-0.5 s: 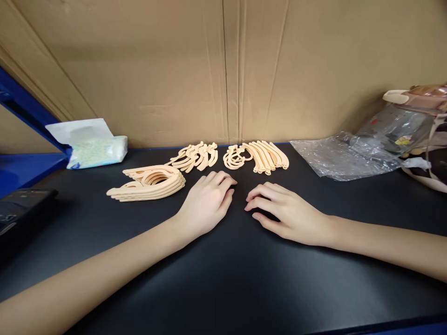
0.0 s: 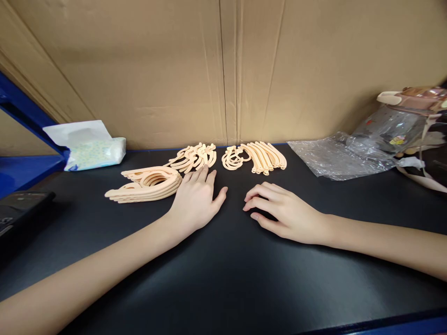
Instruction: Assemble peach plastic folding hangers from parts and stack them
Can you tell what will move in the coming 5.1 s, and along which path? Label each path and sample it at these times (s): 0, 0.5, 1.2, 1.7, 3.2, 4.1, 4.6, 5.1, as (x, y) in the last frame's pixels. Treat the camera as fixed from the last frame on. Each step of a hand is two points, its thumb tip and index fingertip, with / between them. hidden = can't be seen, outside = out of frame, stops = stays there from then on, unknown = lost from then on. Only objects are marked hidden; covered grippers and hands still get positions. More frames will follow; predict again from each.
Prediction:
small curved peach hanger part: (212, 155) (212, 155) (219, 164) (236, 199) (241, 202) (245, 202) stops
left hand: (224, 187)/(214, 171) (225, 186)/(217, 171) (227, 188)/(222, 183) (229, 186)/(223, 170) (235, 191)/(220, 167) (190, 162)/(188, 165) unknown
right hand: (254, 215)/(247, 215) (254, 215)/(247, 214) (254, 214)/(246, 215) (254, 215)/(238, 208) (253, 217)/(244, 216) stops

